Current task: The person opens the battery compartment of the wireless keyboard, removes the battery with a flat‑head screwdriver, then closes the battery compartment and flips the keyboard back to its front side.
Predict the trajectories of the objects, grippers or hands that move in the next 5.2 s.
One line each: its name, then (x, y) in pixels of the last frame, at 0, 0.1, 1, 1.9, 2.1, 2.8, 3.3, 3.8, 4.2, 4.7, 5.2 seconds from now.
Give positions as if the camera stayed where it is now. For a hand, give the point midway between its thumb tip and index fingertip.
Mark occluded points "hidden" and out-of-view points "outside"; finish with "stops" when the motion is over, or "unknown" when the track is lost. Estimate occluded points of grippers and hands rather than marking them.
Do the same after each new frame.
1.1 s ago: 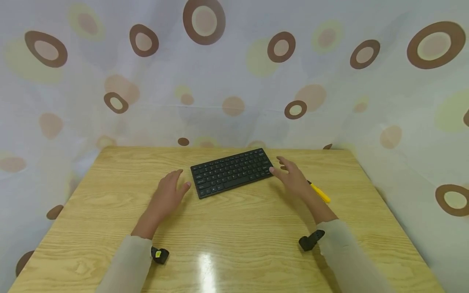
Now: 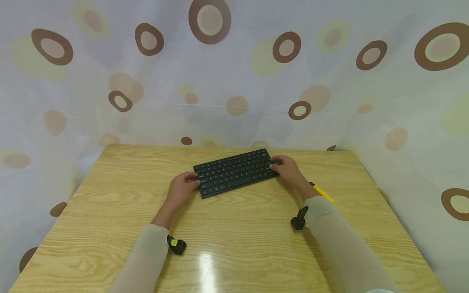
black wireless keyboard: (235, 173) (235, 173) (236, 176) (239, 188) (239, 191) (241, 199) (241, 199) (240, 199) (237, 197) (230, 186) (227, 176)
left hand: (205, 176) (206, 176) (203, 174) (204, 183) (204, 186) (204, 194) (204, 184) (204, 184) (202, 178) (199, 161) (205, 144)
right hand: (275, 161) (274, 161) (277, 169) (283, 186) (285, 189) (288, 198) (291, 204) (290, 205) (288, 205) (279, 203) (271, 202)

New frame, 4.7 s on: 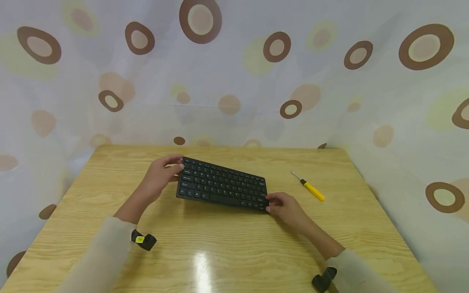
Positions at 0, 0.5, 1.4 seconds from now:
black wireless keyboard: (223, 185) (220, 175) (229, 166)
left hand: (192, 160) (197, 143) (222, 121)
right hand: (271, 200) (264, 200) (255, 199)

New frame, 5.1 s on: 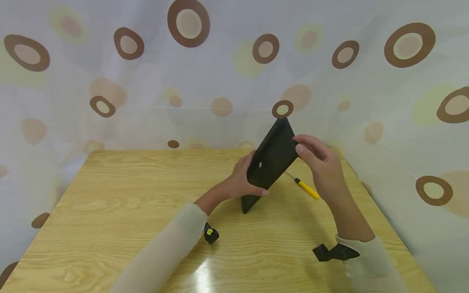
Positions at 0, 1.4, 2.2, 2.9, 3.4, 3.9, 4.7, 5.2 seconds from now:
black wireless keyboard: hidden (251, 182) (233, 194) (231, 197) stops
small black battery cover: hidden (268, 159) (256, 176) (255, 181) stops

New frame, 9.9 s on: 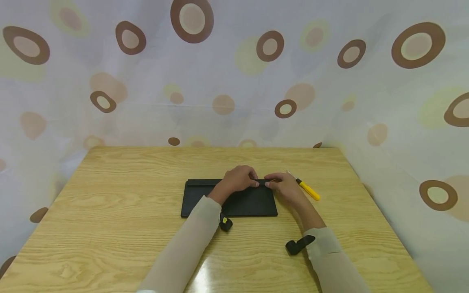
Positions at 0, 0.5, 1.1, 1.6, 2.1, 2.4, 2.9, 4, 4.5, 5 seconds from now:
small black battery cover: (258, 181) (258, 178) (230, 173) (211, 174) (206, 172) (204, 170) stops
left hand: (262, 180) (260, 175) (235, 171) (216, 171) (210, 170) (208, 168) (208, 167) (245, 178) (252, 180) (252, 181)
right hand: (270, 179) (270, 179) (270, 179) (270, 179) (270, 179) (270, 179) (270, 179) (270, 180) (269, 179) (296, 173)

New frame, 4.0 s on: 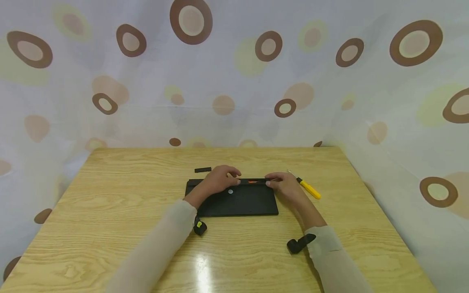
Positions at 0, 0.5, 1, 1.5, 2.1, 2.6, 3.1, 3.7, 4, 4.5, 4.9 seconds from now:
yellow-handled screwdriver: (304, 185) (304, 185) (304, 184) (304, 184) (301, 183) (302, 185) (311, 176) (304, 169) (288, 169) (276, 169) (273, 168)
right hand: (270, 179) (270, 178) (296, 171) (314, 181) (311, 187) (314, 188) (321, 171) (313, 159) (300, 158) (288, 158) (281, 156)

